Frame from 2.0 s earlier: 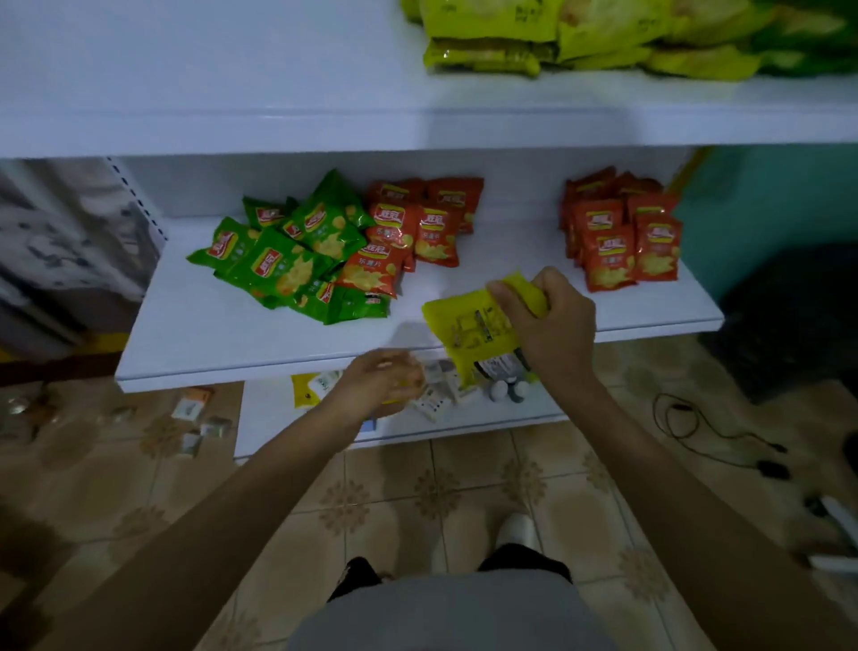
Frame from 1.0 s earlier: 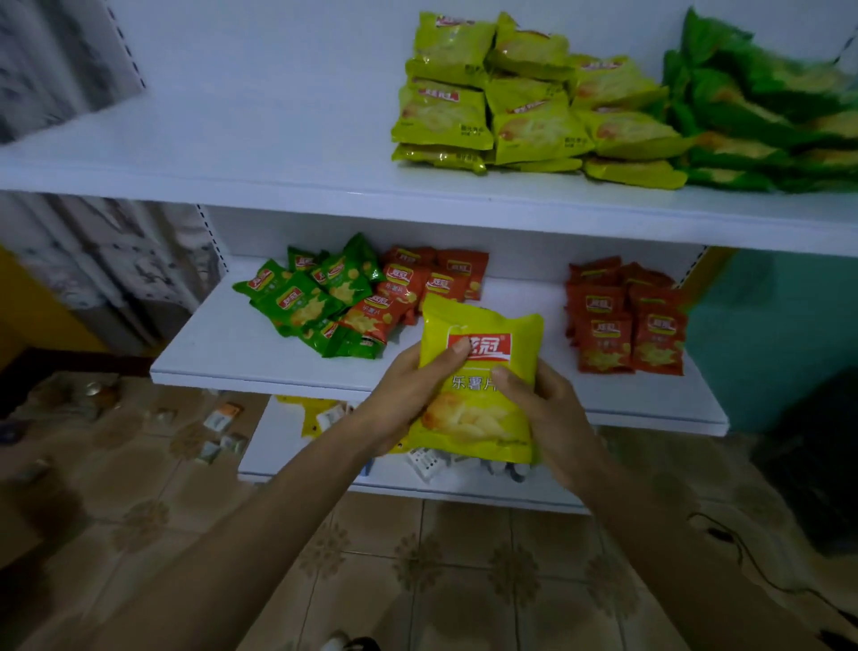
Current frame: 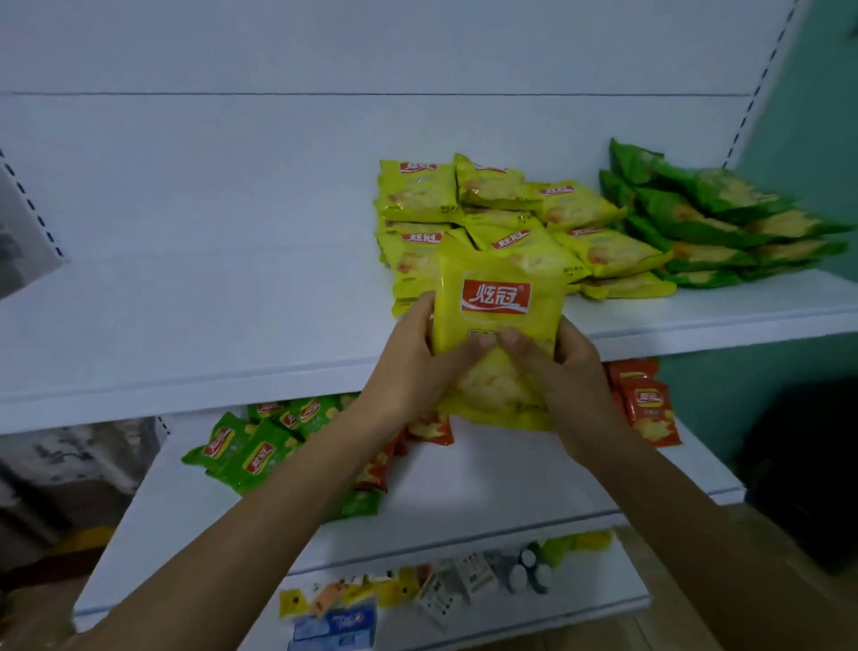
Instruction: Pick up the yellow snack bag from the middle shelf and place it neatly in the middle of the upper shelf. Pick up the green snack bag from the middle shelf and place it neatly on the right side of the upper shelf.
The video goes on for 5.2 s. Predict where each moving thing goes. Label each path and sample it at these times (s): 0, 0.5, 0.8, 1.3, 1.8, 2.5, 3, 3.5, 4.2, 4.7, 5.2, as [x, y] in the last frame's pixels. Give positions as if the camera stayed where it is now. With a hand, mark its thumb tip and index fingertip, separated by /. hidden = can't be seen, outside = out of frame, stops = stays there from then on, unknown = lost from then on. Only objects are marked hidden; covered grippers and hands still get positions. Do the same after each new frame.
yellow snack bag: [497, 333] [570, 147] [579, 139] [542, 193] [549, 182] [576, 187] stops
green snack bag: [357, 505] [357, 505] [357, 505] [357, 505] [357, 505] [357, 505] [357, 505] [349, 485] [379, 494] [389, 465] [338, 504]
green snack bag: [307, 492] [307, 492] [307, 492] [307, 492] [307, 492] [307, 492] [307, 492] [307, 492] [333, 469] [340, 499] [309, 519]
left hand: [494, 331]/[477, 293] [560, 210]/[502, 156] [566, 296]/[559, 230] [564, 282]/[559, 230] [561, 279]/[556, 217] [377, 428]/[377, 386] [260, 616]/[256, 571] [305, 515]/[289, 514] [324, 473]/[318, 489] [313, 492]/[311, 492] [338, 505]/[341, 491]
right hand: [502, 329]/[507, 307] [596, 148]/[617, 120] [606, 133]/[610, 114] [544, 187]/[551, 184] [549, 172]/[556, 162] [432, 404]/[440, 379] [337, 525]/[348, 505] [327, 523]/[342, 476] [378, 520]/[375, 506] [390, 458]/[392, 449] [340, 528]/[336, 500]

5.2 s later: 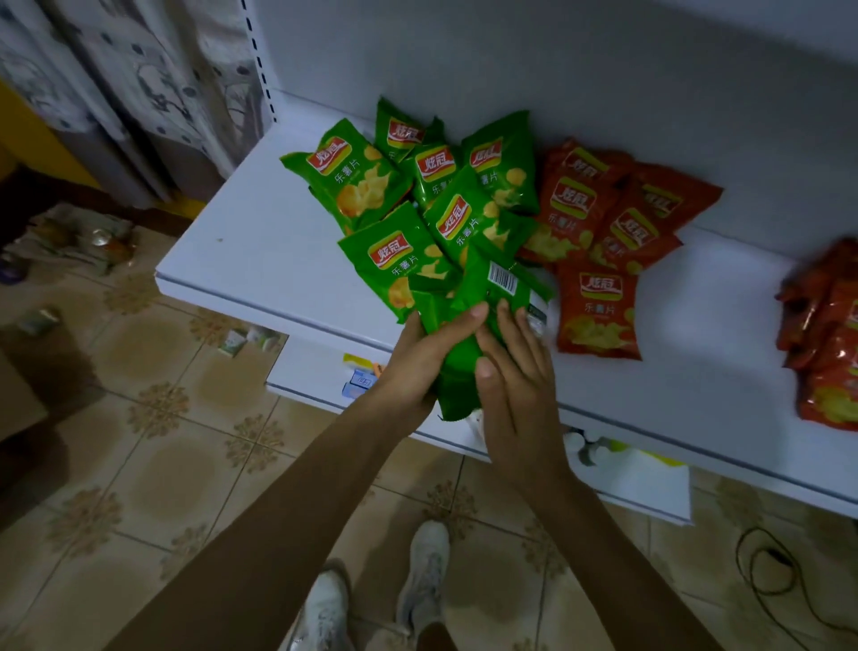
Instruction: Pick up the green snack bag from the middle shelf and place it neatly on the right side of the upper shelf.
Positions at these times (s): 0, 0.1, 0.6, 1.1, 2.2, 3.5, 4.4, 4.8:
green snack bag: [493, 319] [496, 317] [537, 401] hidden hidden hidden hidden hidden
green snack bag: [436, 315] [437, 316] [405, 362] hidden hidden hidden hidden hidden
left hand: [483, 317]/[485, 297] [489, 331]/[490, 301] [484, 454]/[488, 334] unknown
right hand: [482, 352]/[482, 308] [496, 349]/[489, 309] [566, 452]/[539, 382] unknown

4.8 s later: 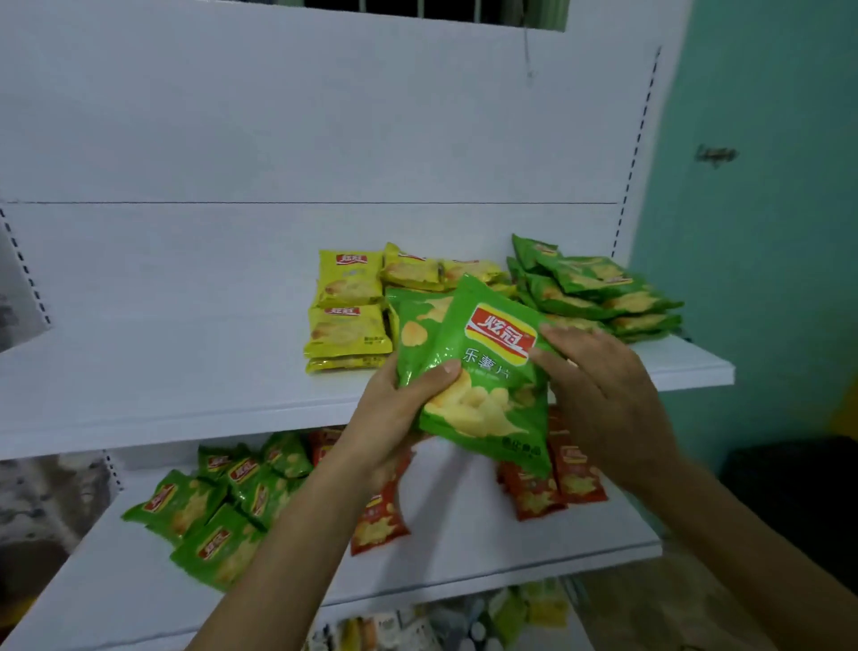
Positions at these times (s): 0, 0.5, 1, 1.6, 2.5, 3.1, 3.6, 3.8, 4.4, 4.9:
green snack bag: [489, 376] [671, 342] [673, 251] [625, 228] [603, 260] [599, 261] [588, 256] stops
green snack bag: [418, 336] [611, 304] [610, 229] [575, 207] [604, 243] [587, 228] [572, 227] [590, 226] [636, 237] [640, 272]
left hand: [467, 373]/[454, 352] [663, 346]/[610, 306] [609, 234]/[592, 231] [570, 209]/[552, 202] [600, 235]/[582, 232] [584, 216]/[567, 219] [579, 217]/[566, 216] [587, 218]/[569, 207] [638, 198]/[625, 189] [601, 272]/[592, 265]
right hand: [553, 371]/[534, 345] [711, 349]/[682, 340] [689, 250]/[683, 243] [636, 216]/[637, 220] [582, 266]/[584, 270] [586, 235]/[576, 239] [609, 220]/[597, 218] [621, 200]/[607, 202] [659, 208]/[635, 214] [649, 248]/[650, 239]

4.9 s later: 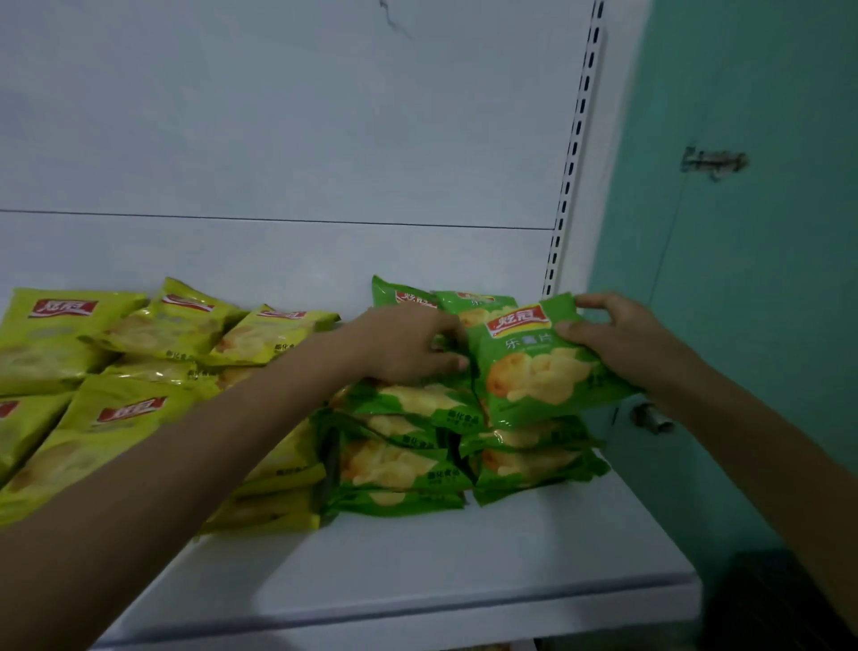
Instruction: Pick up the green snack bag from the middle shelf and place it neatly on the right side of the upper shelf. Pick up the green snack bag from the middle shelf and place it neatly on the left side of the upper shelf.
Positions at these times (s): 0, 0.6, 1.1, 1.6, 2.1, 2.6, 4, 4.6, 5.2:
green snack bag: [540, 360] [527, 392] [527, 387] [523, 387] [524, 386] [524, 385] [508, 376] [508, 376] hidden
left hand: [465, 359]/[463, 339] [430, 368]/[431, 343] [441, 355]/[434, 336] [424, 278]/[428, 276] [411, 458]/[456, 361] [425, 414]/[425, 389] [404, 445]/[417, 345] outside unknown
right hand: [553, 321]/[564, 301] [535, 357]/[546, 340] [535, 352]/[547, 336] [528, 341]/[550, 328] [528, 332]/[540, 325] [528, 335]/[552, 321] [447, 396]/[472, 333] outside/[266, 557] outside

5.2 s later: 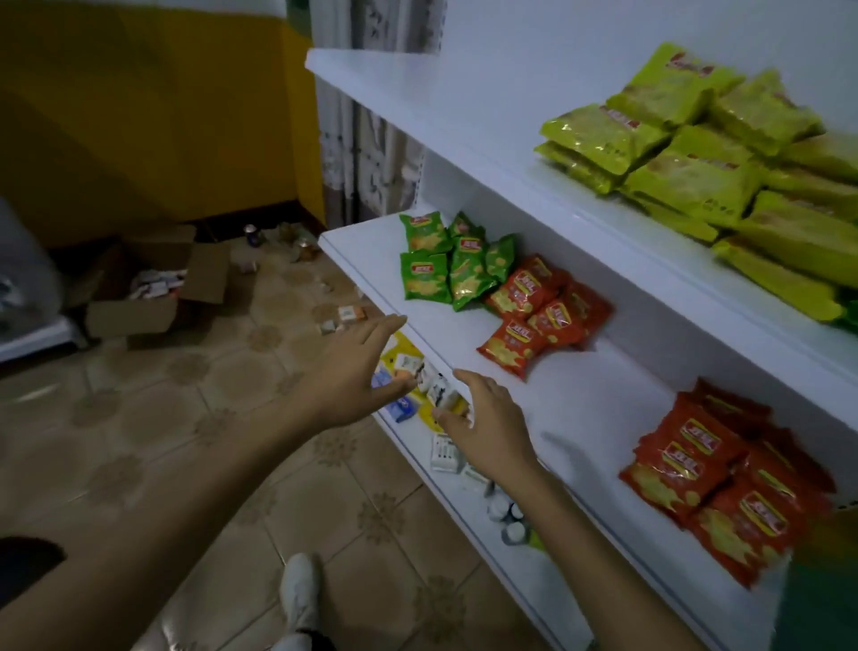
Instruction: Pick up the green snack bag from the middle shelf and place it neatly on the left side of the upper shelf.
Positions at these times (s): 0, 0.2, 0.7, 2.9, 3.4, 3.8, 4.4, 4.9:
green snack bag: [426, 276] [426, 276] [426, 276] [372, 257] [345, 218] [345, 125] [423, 45] [460, 100]
green snack bag: [471, 278] [471, 278] [471, 278] [462, 276] [375, 232] [362, 167] [436, 60] [508, 104]
left hand: [418, 376]/[403, 314] [350, 334]/[340, 286] [342, 289]/[337, 269] [371, 258]/[373, 252] [331, 213]/[343, 214] [299, 130]/[329, 124] [401, 33]/[409, 24] [474, 79]/[481, 95]
right hand: [436, 406]/[449, 368] [384, 362]/[397, 336] [384, 308]/[402, 296] [451, 259]/[476, 292] [358, 234]/[368, 245] [326, 162]/[373, 188] [421, 57]/[440, 86] [474, 94]/[510, 93]

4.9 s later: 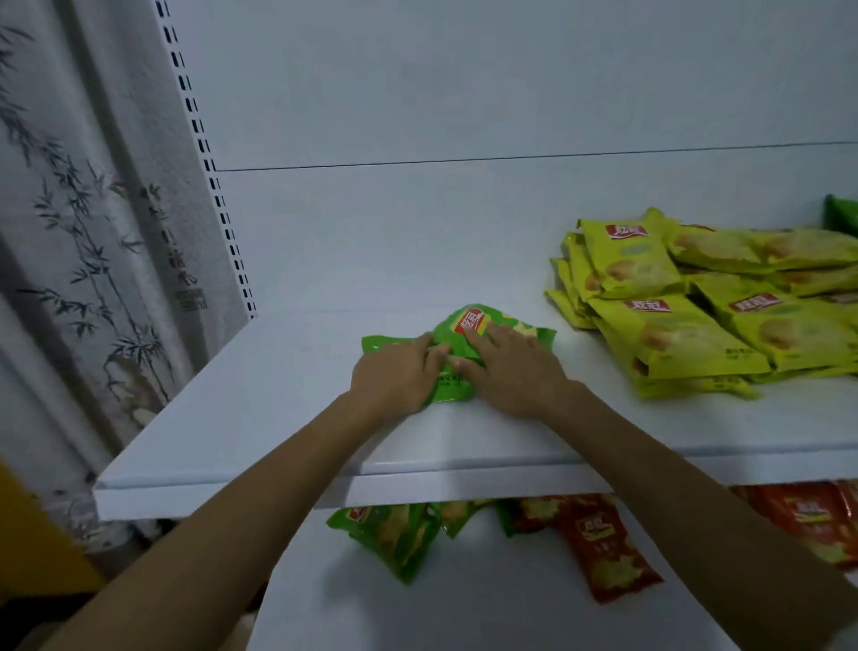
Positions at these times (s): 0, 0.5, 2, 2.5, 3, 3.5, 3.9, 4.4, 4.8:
green snack bag: [402, 365] [411, 322] [406, 328] [406, 328] hidden hidden hidden hidden hidden
green snack bag: [489, 342] [500, 322] [488, 315] [488, 315] hidden hidden hidden hidden hidden
green snack bag: [379, 529] [379, 529] [379, 529] [379, 529] [370, 517] [372, 518] [368, 534] outside outside
left hand: [443, 343]/[436, 348] [426, 320]/[417, 314] [357, 638]/[364, 548] outside outside/[332, 650] outside outside outside outside
right hand: [454, 358]/[468, 326] [469, 311]/[488, 311] [420, 565]/[421, 537] outside [380, 542]/[376, 490] [387, 526]/[382, 509] [389, 553]/[378, 512] outside/[369, 646] outside/[374, 638]

